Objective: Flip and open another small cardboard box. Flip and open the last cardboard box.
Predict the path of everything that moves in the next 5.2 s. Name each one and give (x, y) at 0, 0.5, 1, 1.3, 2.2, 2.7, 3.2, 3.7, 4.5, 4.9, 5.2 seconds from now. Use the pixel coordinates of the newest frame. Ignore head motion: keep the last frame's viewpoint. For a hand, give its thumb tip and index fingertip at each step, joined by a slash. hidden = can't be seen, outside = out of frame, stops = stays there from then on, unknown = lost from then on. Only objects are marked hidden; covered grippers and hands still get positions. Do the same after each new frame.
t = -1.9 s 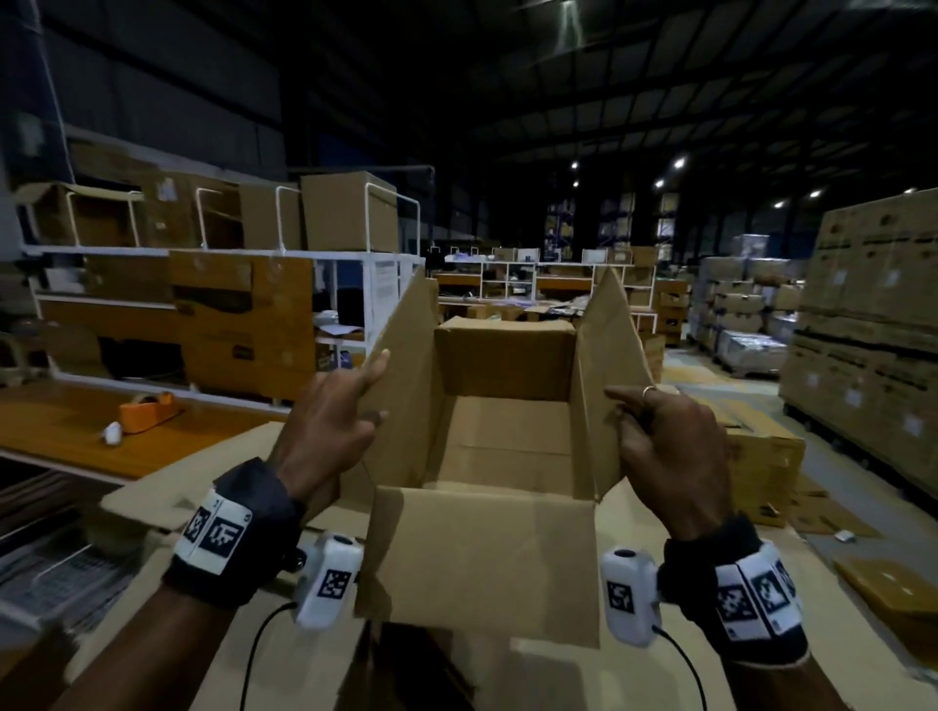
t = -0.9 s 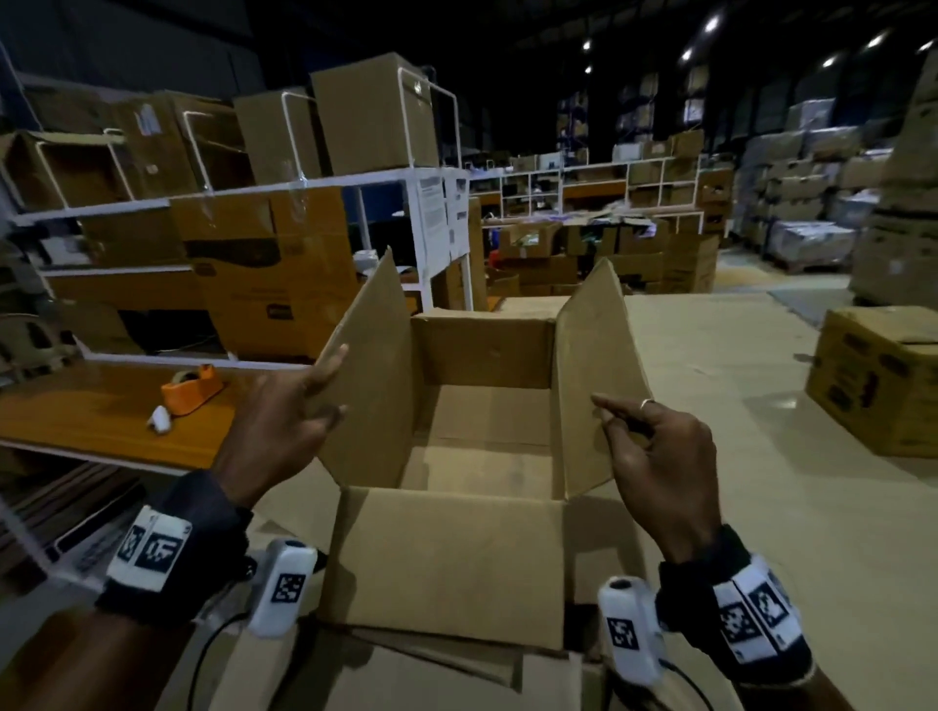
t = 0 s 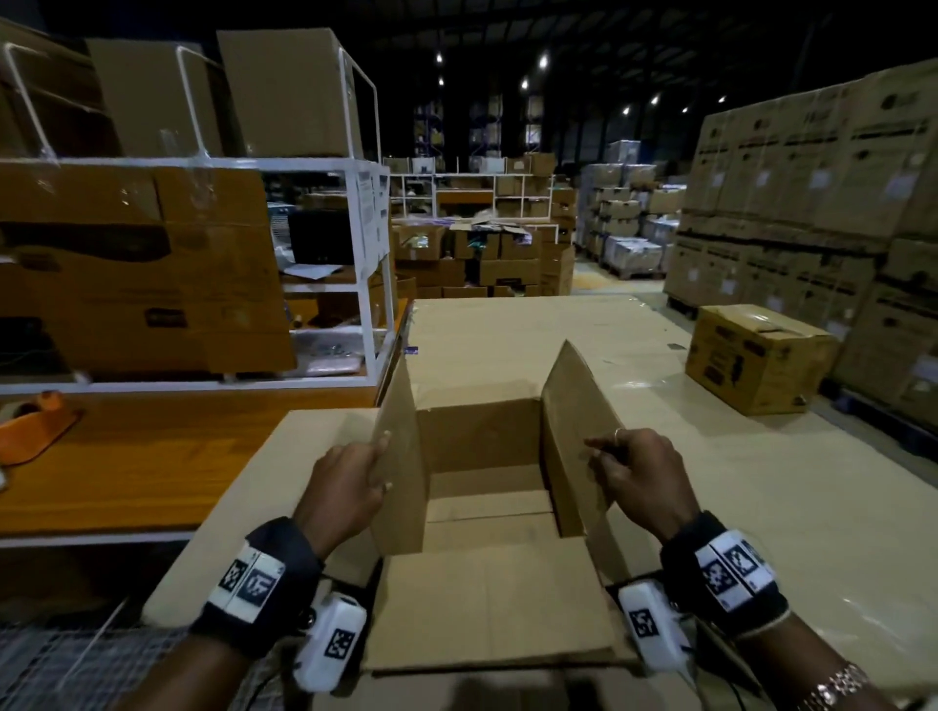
open brown cardboard box: (487, 506) (486, 508) (483, 514) (819, 458) stops
yellow printed cardboard box: (758, 359) (758, 359) (758, 359) (758, 359) (758, 359) (758, 359) (758, 359) (758, 359) (759, 359) (727, 369) (720, 376)
left hand: (399, 476)/(394, 423) (397, 481)/(392, 446) (372, 519)/(349, 484) (438, 559)/(412, 520) (572, 543)/(548, 473) (890, 655)/(855, 603) outside outside/(914, 462) (855, 349)/(828, 315) (816, 349)/(785, 326) (793, 352)/(767, 329)
right hand: (595, 452)/(586, 446) (603, 472)/(597, 476) (624, 522)/(628, 500) (585, 553)/(579, 522) (637, 576)/(626, 499) (933, 677)/(921, 622) outside outside (877, 346)/(879, 316) (827, 344)/(824, 328) (811, 346)/(811, 327)

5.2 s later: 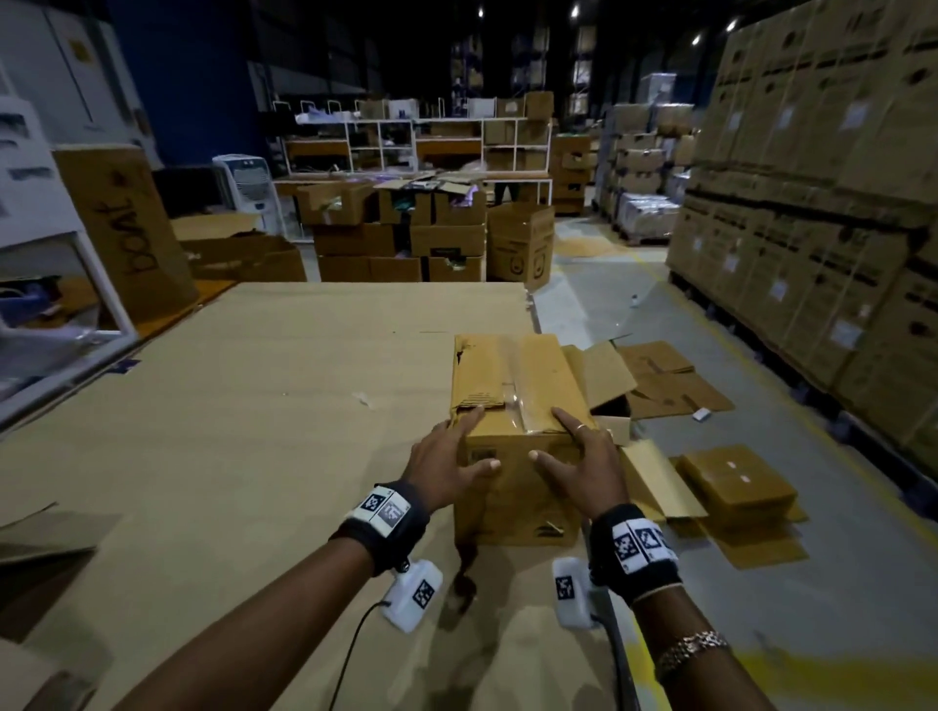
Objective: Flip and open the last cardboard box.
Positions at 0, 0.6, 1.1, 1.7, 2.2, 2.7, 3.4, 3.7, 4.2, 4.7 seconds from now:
yellow printed cardboard box: (516, 440) (501, 490) (442, 621) outside outside outside outside outside outside outside
left hand: (500, 461)/(479, 406) (446, 524)/(430, 462) outside/(272, 660) unknown
right hand: (535, 453)/(557, 410) (509, 519)/(538, 464) outside/(444, 689) unknown

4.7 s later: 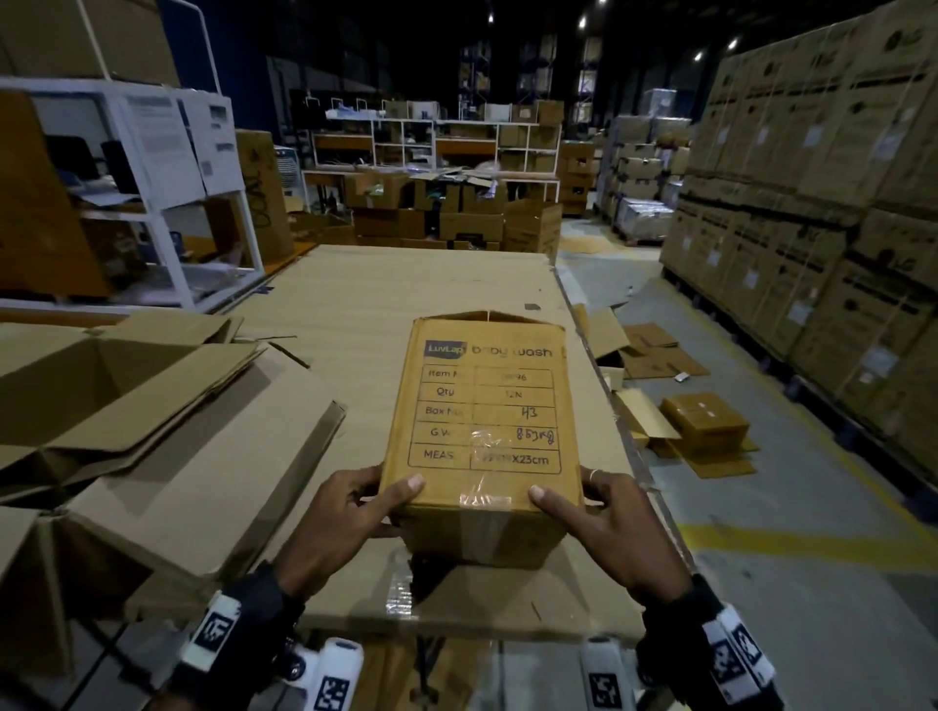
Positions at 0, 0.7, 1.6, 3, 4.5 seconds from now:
yellow printed cardboard box: (481, 437) (493, 478) (483, 461) (495, 467) (500, 439)
left hand: (413, 480)/(420, 466) (446, 604)/(434, 577) (436, 476)/(445, 454) (564, 411)/(573, 423) (443, 434)/(454, 397)
right hand: (537, 494)/(538, 465) (528, 593)/(537, 557) (481, 499)/(477, 490) (578, 449)/(567, 453) (507, 458)/(488, 441)

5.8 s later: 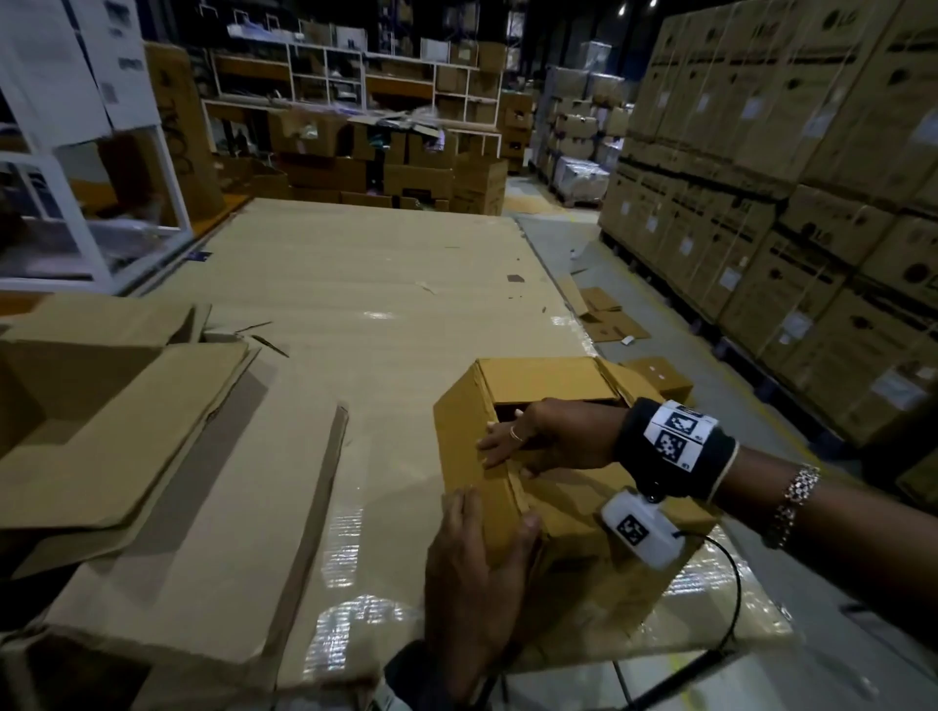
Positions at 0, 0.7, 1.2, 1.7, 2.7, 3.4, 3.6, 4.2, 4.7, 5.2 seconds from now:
yellow printed cardboard box: (572, 498) (589, 501) (591, 497) (599, 480) (607, 516) (617, 528) (612, 527) (616, 525) (616, 521) (624, 504)
left hand: (527, 520)/(472, 475) (541, 471)/(478, 432) (518, 467)/(482, 424) (539, 451)/(480, 409) (635, 489)/(625, 445) (619, 550)/(603, 516) (597, 532)/(596, 527) (561, 528)/(563, 526) (561, 532)/(563, 525) (540, 406)/(536, 384)
right hand: (531, 468)/(494, 456) (511, 424)/(484, 409) (490, 415)/(477, 396) (510, 406)/(485, 386) (670, 491)/(647, 450) (638, 549)/(616, 522) (623, 543)/(607, 519) (686, 540)/(656, 522) (684, 542)/(656, 517) (658, 415)/(629, 397)

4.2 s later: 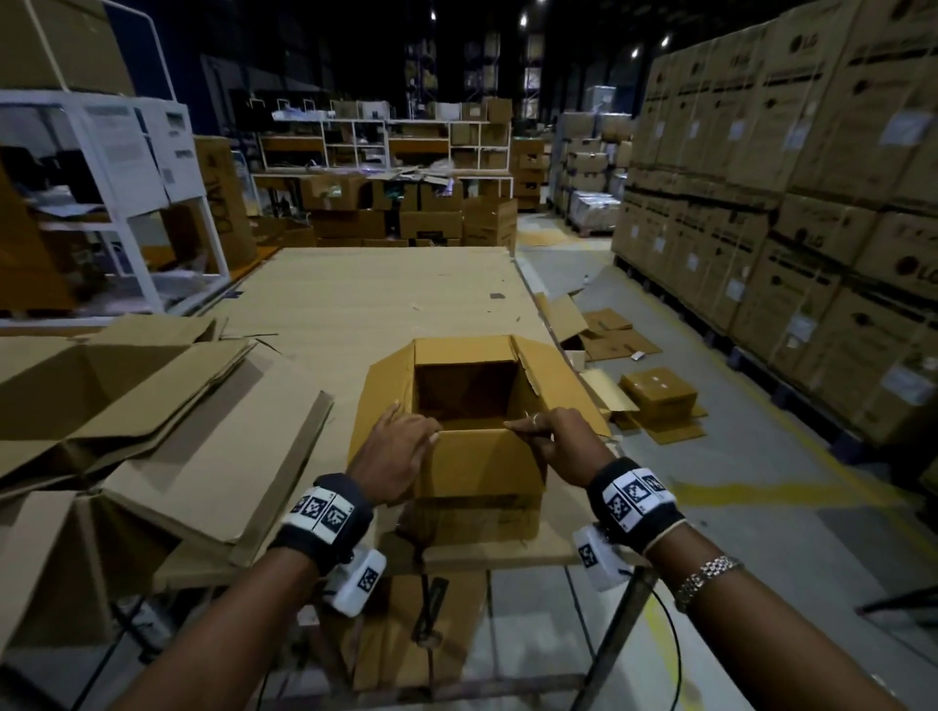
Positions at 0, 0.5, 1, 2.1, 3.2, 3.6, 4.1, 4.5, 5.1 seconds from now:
yellow printed cardboard box: (476, 432) (475, 429) (464, 406) (474, 393) (477, 413) (479, 416) (469, 404) (472, 407) (477, 400)
left hand: (433, 433)/(442, 436) (435, 436)/(442, 436) (421, 351)/(424, 339) (442, 334)/(446, 319) (436, 343)/(429, 344) (431, 337)/(421, 328) (399, 387)/(379, 372) (388, 387)/(371, 373) (410, 377)/(407, 343)
right hand: (525, 440)/(506, 429) (522, 441)/(504, 425) (467, 336)/(453, 328) (471, 346)/(458, 328) (479, 338)/(492, 334) (485, 329)/(491, 333) (534, 382)/(541, 362) (558, 400)/(575, 382) (521, 366)/(537, 350)

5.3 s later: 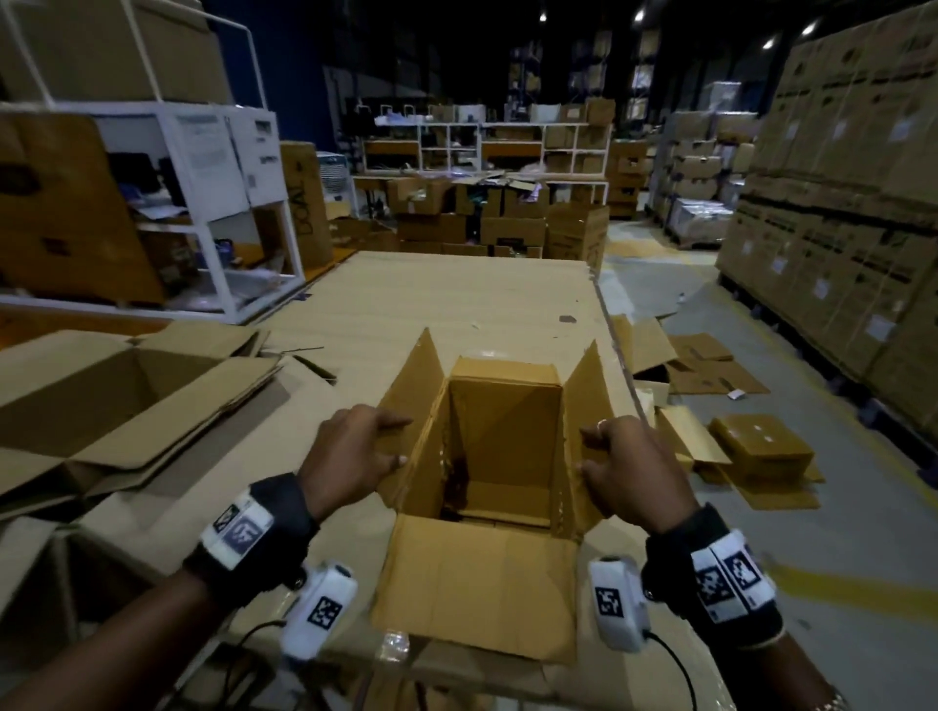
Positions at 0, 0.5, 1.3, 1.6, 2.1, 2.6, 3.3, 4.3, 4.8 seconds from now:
yellow printed cardboard box: (494, 491) (419, 452) outside outside outside outside outside (28, 393) (29, 391)
left hand: (409, 454)/(410, 409) (317, 420)/(319, 347) outside outside outside outside outside outside outside/(11, 349)
right hand: (580, 462)/(582, 433) (512, 425)/(520, 371) outside outside outside outside (12, 286)/(39, 233) (98, 388)/(151, 357) (48, 393)/(108, 367)

